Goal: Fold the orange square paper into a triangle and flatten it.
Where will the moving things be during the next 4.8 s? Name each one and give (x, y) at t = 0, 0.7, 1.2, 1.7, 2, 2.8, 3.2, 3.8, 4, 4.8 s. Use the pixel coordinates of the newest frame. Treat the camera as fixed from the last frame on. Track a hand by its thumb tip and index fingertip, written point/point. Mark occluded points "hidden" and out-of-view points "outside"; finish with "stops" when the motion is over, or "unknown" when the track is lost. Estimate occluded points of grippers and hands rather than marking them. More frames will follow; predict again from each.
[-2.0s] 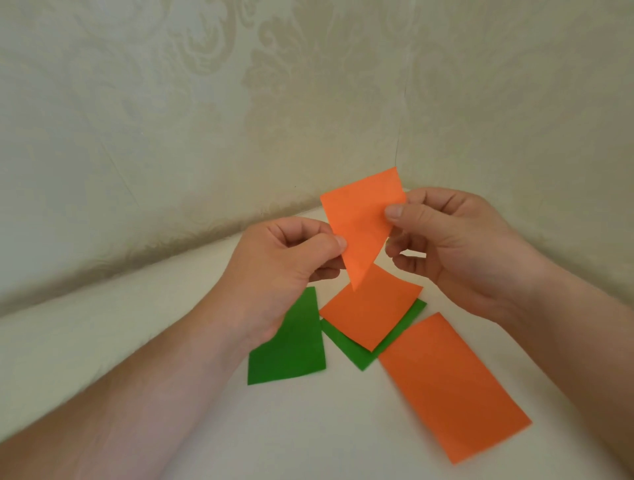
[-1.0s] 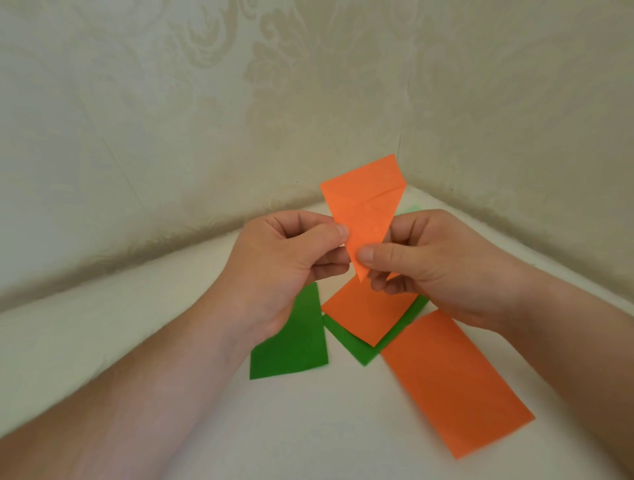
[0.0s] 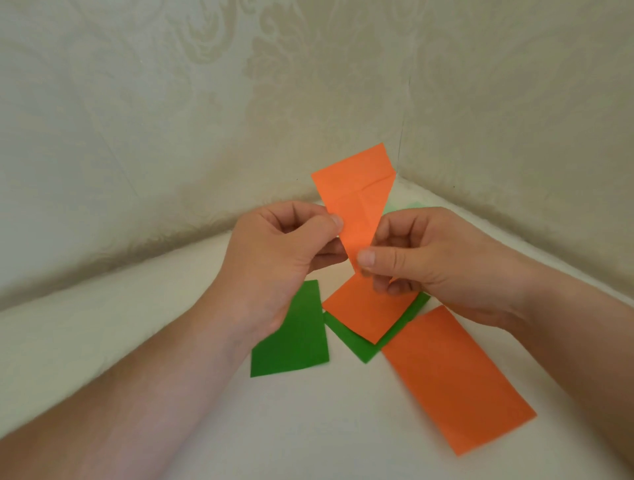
small creased orange paper: (355, 196) (367, 202) (362, 207) (361, 208) (364, 219) (364, 209) (360, 222) (381, 260) (379, 262) (375, 265)
left hand: (338, 222)/(340, 231) (362, 246)/(362, 214) (355, 253)/(363, 225) (334, 238)/(345, 207) (327, 238)/(343, 225) (342, 230)/(351, 225) (347, 231)/(347, 220) (356, 226)/(354, 238) (339, 216)/(343, 222) (321, 200)/(335, 216)
right hand: (358, 260)/(366, 265) (372, 236)/(389, 244) (368, 234)/(384, 241) (382, 240)/(394, 244) (387, 239)/(388, 164) (375, 235)/(382, 230) (376, 233)/(377, 218) (366, 238)/(371, 246) stops

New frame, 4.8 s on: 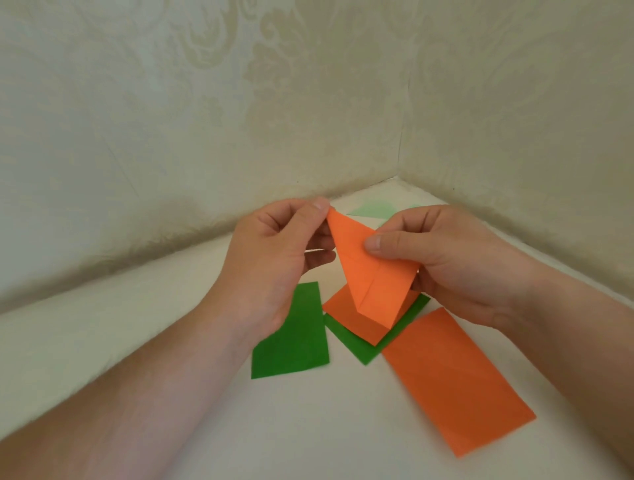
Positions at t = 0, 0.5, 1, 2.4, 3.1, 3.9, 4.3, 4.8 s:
small creased orange paper: (374, 267) (380, 241) (362, 208) (356, 199) (354, 190) (362, 198) stops
left hand: (321, 203)/(334, 218) (366, 251)/(364, 248) (358, 238)/(353, 236) (345, 229)/(343, 202) (340, 218)/(337, 204) (357, 235)/(344, 186) (353, 224)/(351, 211) (340, 218)/(335, 213)
right hand: (363, 244)/(371, 252) (383, 216)/(384, 226) (369, 227)/(364, 217) (386, 222)/(385, 205) (391, 204)/(387, 204) (388, 204)/(404, 189) (389, 203)/(390, 196) (389, 208)/(385, 215)

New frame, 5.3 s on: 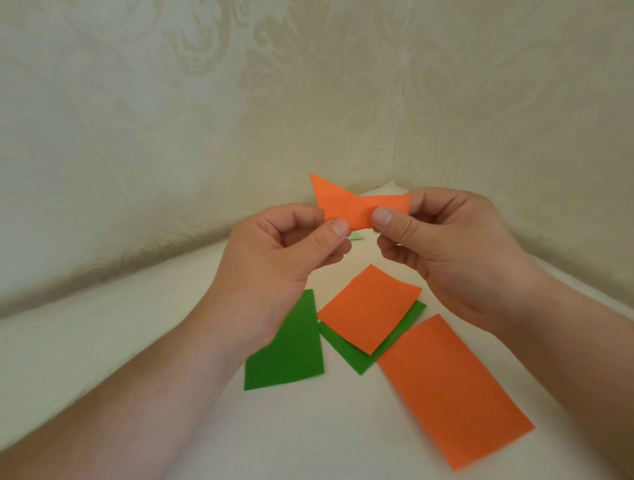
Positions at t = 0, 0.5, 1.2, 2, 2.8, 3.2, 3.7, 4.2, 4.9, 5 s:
small creased orange paper: (353, 208) (351, 209) (348, 209) (352, 212) (358, 239) (357, 243) (352, 233) (348, 226) (342, 226) (339, 229)
left hand: (340, 230)/(335, 223) (338, 232)/(331, 233) (341, 238)/(313, 224) (348, 240)/(330, 222) (332, 225)/(345, 232) (332, 227)/(343, 232) (335, 219)/(339, 221) (340, 251)/(344, 229) (346, 248)/(342, 255) (343, 252)/(339, 258)
right hand: (378, 216)/(379, 223) (374, 216)/(395, 227) (374, 220)/(394, 219) (380, 216)/(391, 187) (358, 241)/(362, 234) (351, 261)/(353, 240) (363, 245)/(364, 217) (358, 253)/(360, 212) (362, 244)/(380, 259) (361, 247)/(379, 260)

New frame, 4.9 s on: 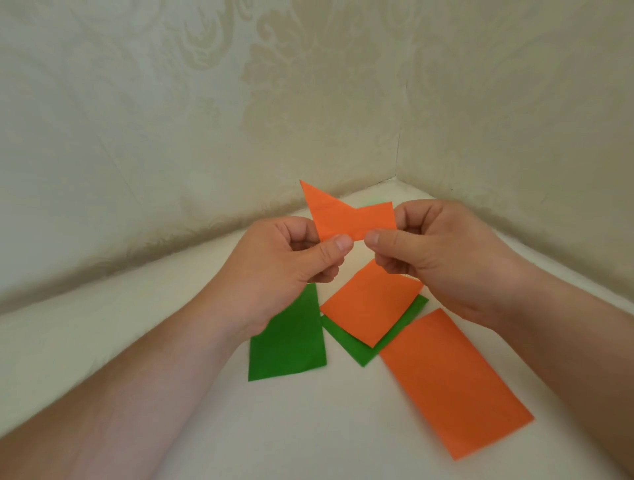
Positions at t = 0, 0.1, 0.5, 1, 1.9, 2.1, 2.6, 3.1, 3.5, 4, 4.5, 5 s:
small creased orange paper: (346, 220) (342, 223) (345, 214) (362, 198) (349, 209) (357, 222) (367, 230) (354, 224) (351, 229) (355, 234) (353, 210) (361, 203)
left hand: (350, 241)/(345, 249) (347, 245)/(342, 252) (346, 236)/(341, 253) (328, 231)/(331, 240) (326, 223)/(322, 237) (330, 237)/(323, 250) (334, 234)/(357, 235) (325, 224)/(317, 214) (333, 227)/(338, 215) (338, 244)/(347, 220) (352, 249)/(353, 213) (338, 224)/(355, 210)
right hand: (365, 238)/(383, 253) (364, 241)/(382, 254) (369, 235)/(385, 249) (383, 217)/(397, 231) (370, 234)/(379, 240) (379, 215)/(383, 200) (348, 278)/(369, 248) (382, 231)/(395, 196) (369, 249)/(354, 240) (373, 256)/(356, 235) (377, 249)/(371, 236) (375, 227)/(386, 220)

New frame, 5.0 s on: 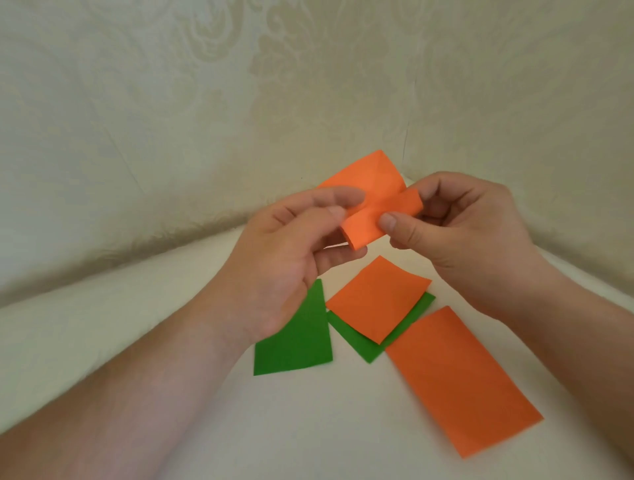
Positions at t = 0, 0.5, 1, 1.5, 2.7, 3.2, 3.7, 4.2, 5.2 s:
small creased orange paper: (371, 198) (367, 198) (357, 198) (361, 198) (353, 202) (354, 204) (359, 198) (374, 230) (343, 280)
left hand: (347, 219)/(365, 205) (363, 240)/(347, 202) (352, 239)/(358, 230) (365, 240)/(366, 250) (351, 239)/(345, 253) (345, 241)/(338, 264) (344, 238)/(335, 262) (329, 228)/(333, 237) (357, 238)/(354, 236)
right hand: (384, 222)/(396, 215) (379, 222)/(402, 194) (368, 237)/(368, 244) (370, 237)/(374, 247) (378, 234)/(381, 256) (380, 235)/(403, 261) (380, 231)/(408, 257) (372, 268)/(368, 203) (367, 282)/(351, 249)

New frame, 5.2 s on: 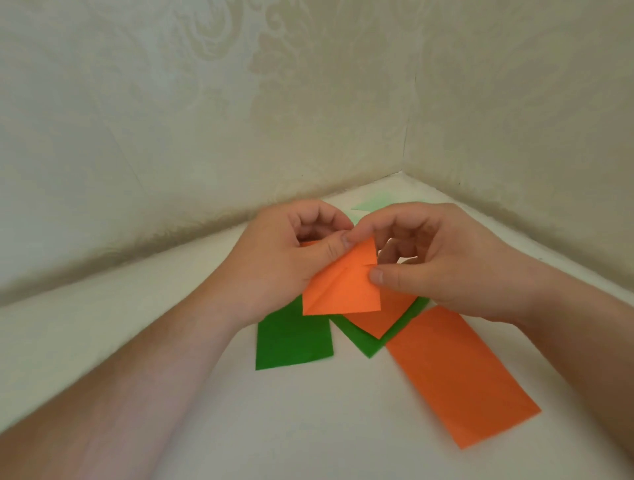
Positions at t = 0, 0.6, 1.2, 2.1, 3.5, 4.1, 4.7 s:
small creased orange paper: (343, 276) (346, 286) (352, 279) (351, 278) (358, 274) (366, 283) (370, 290)
left hand: (357, 234)/(354, 232) (357, 266)/(369, 246) (364, 246)/(370, 244) (356, 244)/(360, 242) (360, 250)/(355, 231) (367, 255)/(372, 244) (367, 269)/(366, 251)
right hand: (367, 277)/(351, 245) (367, 272)/(362, 266) (367, 262)/(375, 244) (369, 252)/(372, 239) (367, 251)/(364, 235) (372, 238)/(385, 256) (369, 242)/(381, 258)

